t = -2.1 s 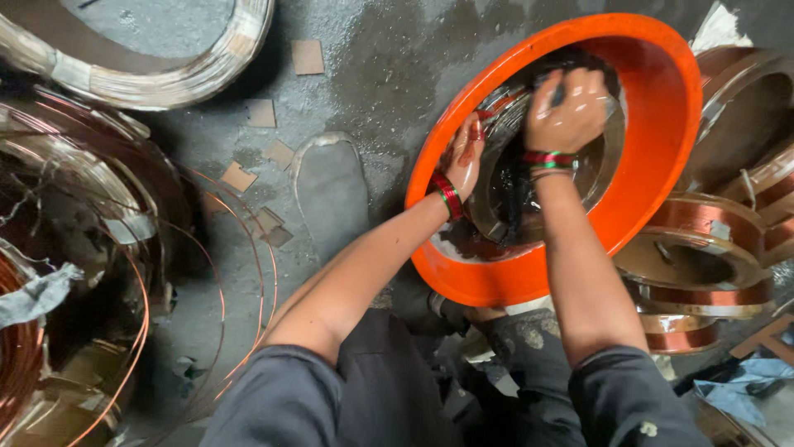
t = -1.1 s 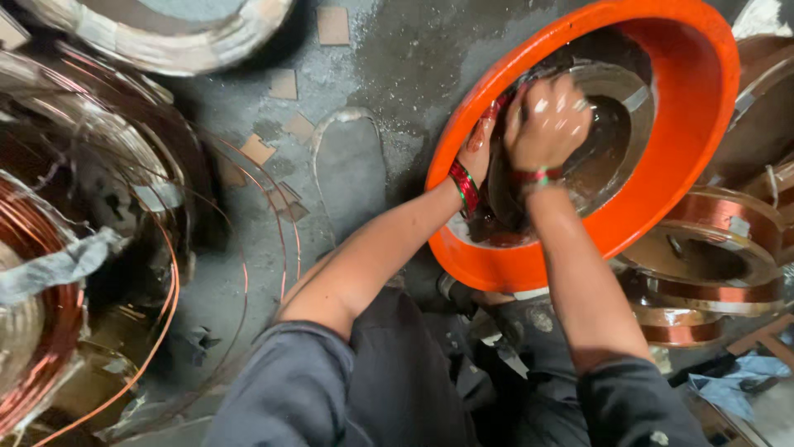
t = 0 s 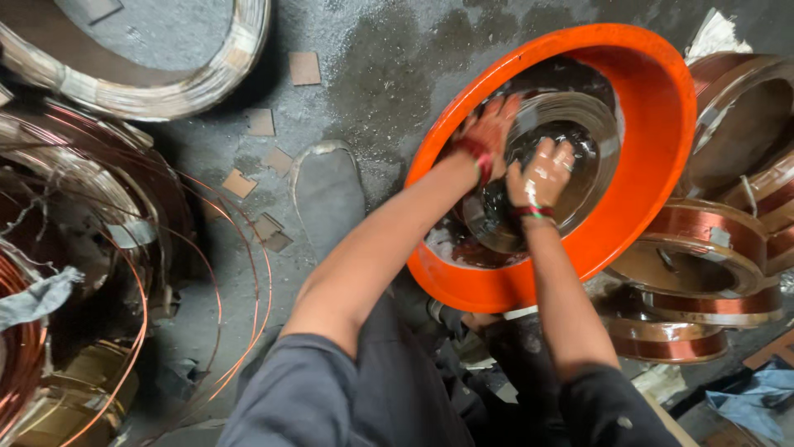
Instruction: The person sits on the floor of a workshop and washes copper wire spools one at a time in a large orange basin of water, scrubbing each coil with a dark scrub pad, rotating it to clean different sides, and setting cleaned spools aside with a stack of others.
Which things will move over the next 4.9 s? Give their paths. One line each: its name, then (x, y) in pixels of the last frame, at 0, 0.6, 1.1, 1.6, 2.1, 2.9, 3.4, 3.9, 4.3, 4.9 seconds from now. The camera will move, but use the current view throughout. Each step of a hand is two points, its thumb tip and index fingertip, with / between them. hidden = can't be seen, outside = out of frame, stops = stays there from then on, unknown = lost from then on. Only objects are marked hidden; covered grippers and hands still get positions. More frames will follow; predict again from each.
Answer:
dark scrub pad: (519, 186) (478, 183) (480, 161) (522, 119) (569, 92) (594, 208) (647, 246) (672, 263) (548, 182) (534, 179)
left hand: (498, 167)/(514, 100) (468, 139)/(477, 124) (457, 127)/(481, 114) (460, 126)/(476, 121) (467, 137)/(471, 134) (505, 206)/(459, 160) (544, 252)/(549, 235) (675, 337)/(688, 304) (514, 227)/(522, 205) (460, 135)/(467, 134)
right hand: (519, 160)/(539, 147) (464, 168)/(481, 167) (477, 141)/(492, 137) (517, 92)/(525, 108) (572, 79)/(574, 90) (667, 190)/(652, 203) (760, 250)/(744, 244) unknown

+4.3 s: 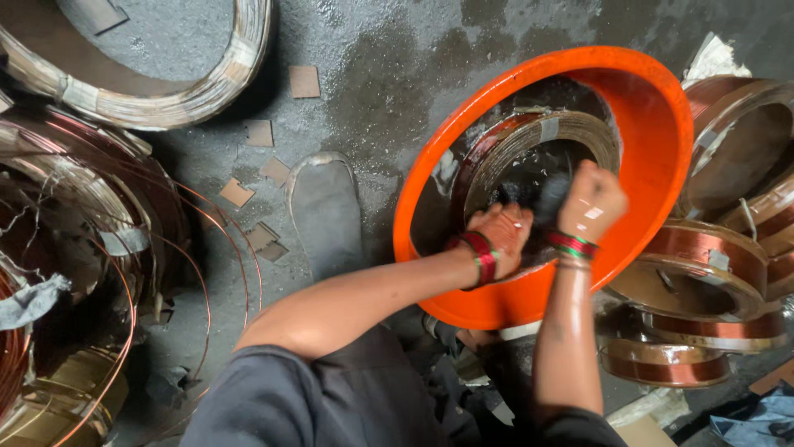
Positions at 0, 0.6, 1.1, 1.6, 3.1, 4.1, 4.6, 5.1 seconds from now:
copper wire spool: (537, 186) (543, 183) (550, 190) (549, 188) (548, 195) (556, 189) stops
dark scrub pad: (546, 199) (531, 195) (534, 123) (549, 130) (516, 197) (554, 127) (532, 145) (532, 141)
left hand: (512, 243)/(520, 221) (459, 150)/(467, 149) (462, 155)/(477, 142) (465, 153)/(480, 141) (468, 146)/(485, 141) (483, 139)/(497, 140) (478, 135)/(486, 136) (474, 135)/(482, 133)
right hand: (586, 168)/(584, 185) (519, 179)/(517, 171) (525, 115)/(527, 109) (541, 117)/(541, 120) (514, 201)/(527, 179) (539, 118)/(551, 121) (535, 118)/(544, 121) (541, 114)/(547, 112)

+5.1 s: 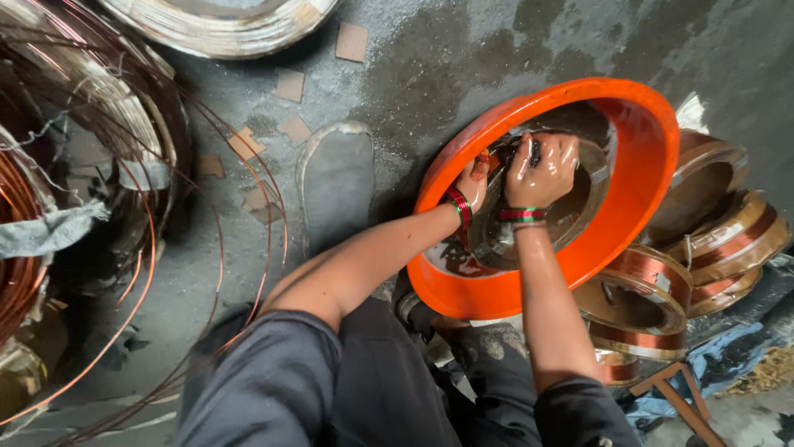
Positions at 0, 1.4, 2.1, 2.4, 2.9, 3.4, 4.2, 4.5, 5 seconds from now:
copper wire spool: (540, 199) (537, 197) (540, 202) (538, 198) (539, 197) (541, 195) (526, 199) (525, 204) (522, 198)
dark scrub pad: (532, 151) (568, 118) (489, 192) (496, 209) (484, 212) (526, 183) (596, 135) (555, 147) (605, 154)
left hand: (479, 134)/(486, 134) (484, 142)/(477, 165) (489, 145)/(489, 143) (480, 152)/(478, 163) (482, 143)/(484, 148) (480, 149)/(481, 148) (481, 161)/(486, 160) (475, 170)/(478, 163) (486, 205)/(471, 159)
right hand: (546, 129)/(551, 128) (547, 111)/(561, 119) (487, 175)/(502, 171) (460, 233)/(471, 231) (478, 186)/(492, 189) (493, 169)/(505, 169) (582, 125)/(589, 137) (548, 136)/(554, 146) (599, 142)/(603, 155)

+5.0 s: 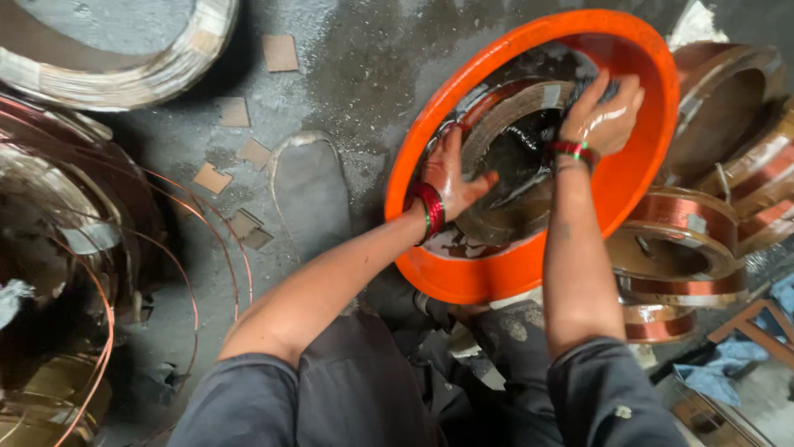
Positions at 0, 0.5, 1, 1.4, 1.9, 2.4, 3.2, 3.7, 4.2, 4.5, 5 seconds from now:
dark scrub pad: (602, 92) (524, 159) (462, 177) (470, 151) (545, 74) (509, 113) (561, 159) (524, 138) (538, 68) (499, 104) (540, 70)
left hand: (483, 177)/(458, 134) (498, 145)/(510, 92) (441, 146)/(458, 141) (450, 144)/(460, 123) (460, 136)/(465, 123) (463, 132)/(469, 125) (492, 190)/(470, 131) (510, 109)/(498, 78) (456, 137)/(466, 132) (455, 135)/(463, 136) (459, 138)/(464, 143)
right hand: (592, 81)/(601, 94) (487, 165)/(500, 143) (467, 151)/(478, 152) (487, 103)/(499, 103) (530, 77)/(541, 73) (539, 72)/(552, 76) (591, 125)/(596, 136) (506, 132)/(512, 133) (516, 68)/(532, 73) (487, 95)/(502, 95) (512, 75)/(526, 82)

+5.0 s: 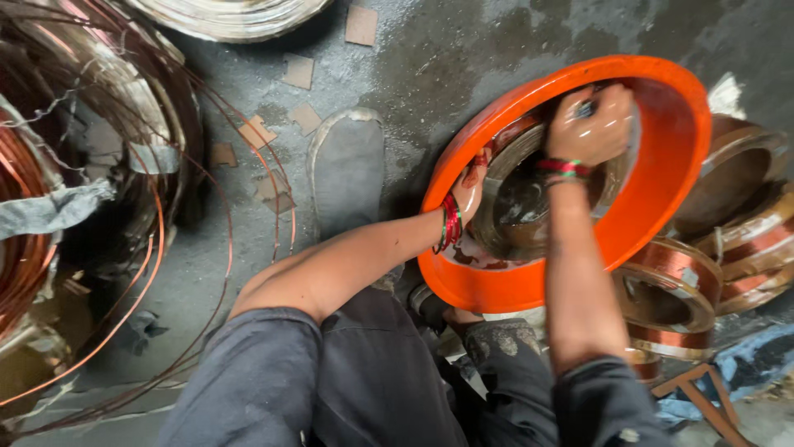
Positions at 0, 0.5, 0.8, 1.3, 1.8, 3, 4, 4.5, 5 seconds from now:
dark scrub pad: (583, 108) (528, 138) (588, 178) (550, 166) (499, 183) (516, 157) (627, 234) (629, 262) (543, 175)
left hand: (487, 153)/(490, 159) (473, 149)/(485, 148) (514, 191)/(487, 139) (544, 142)/(542, 116) (489, 132)/(499, 136) (489, 129)/(502, 126) (548, 218)/(573, 183) (568, 292)/(583, 285) (514, 257)/(507, 236)
right hand: (556, 106)/(567, 116) (549, 108)/(560, 113) (634, 154)/(631, 169) (514, 173)/(549, 154) (505, 162)/(519, 163) (534, 122)/(543, 127) (668, 268)/(681, 271) (725, 313)/(720, 315) (556, 173)/(562, 175)

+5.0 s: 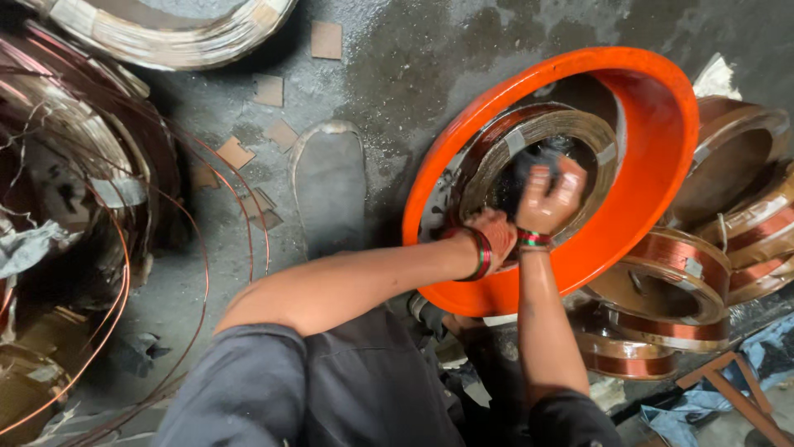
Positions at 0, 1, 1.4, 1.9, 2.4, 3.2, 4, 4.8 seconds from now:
dark scrub pad: (536, 171) (507, 147) (488, 159) (537, 108) (526, 128) (572, 148) (521, 157) (486, 175)
left hand: (512, 256)/(504, 235) (472, 146)/(487, 153) (464, 143)/(484, 146) (470, 142)/(490, 137) (467, 151)/(483, 148) (496, 178)/(480, 142) (474, 132)/(478, 131) (481, 131)/(491, 131)
right hand: (548, 168)/(555, 170) (503, 124)/(513, 136) (494, 132)/(502, 147) (519, 110)/(525, 127) (523, 111)/(529, 132) (612, 119)/(603, 135) (506, 159)/(514, 145) (503, 119)/(515, 124)

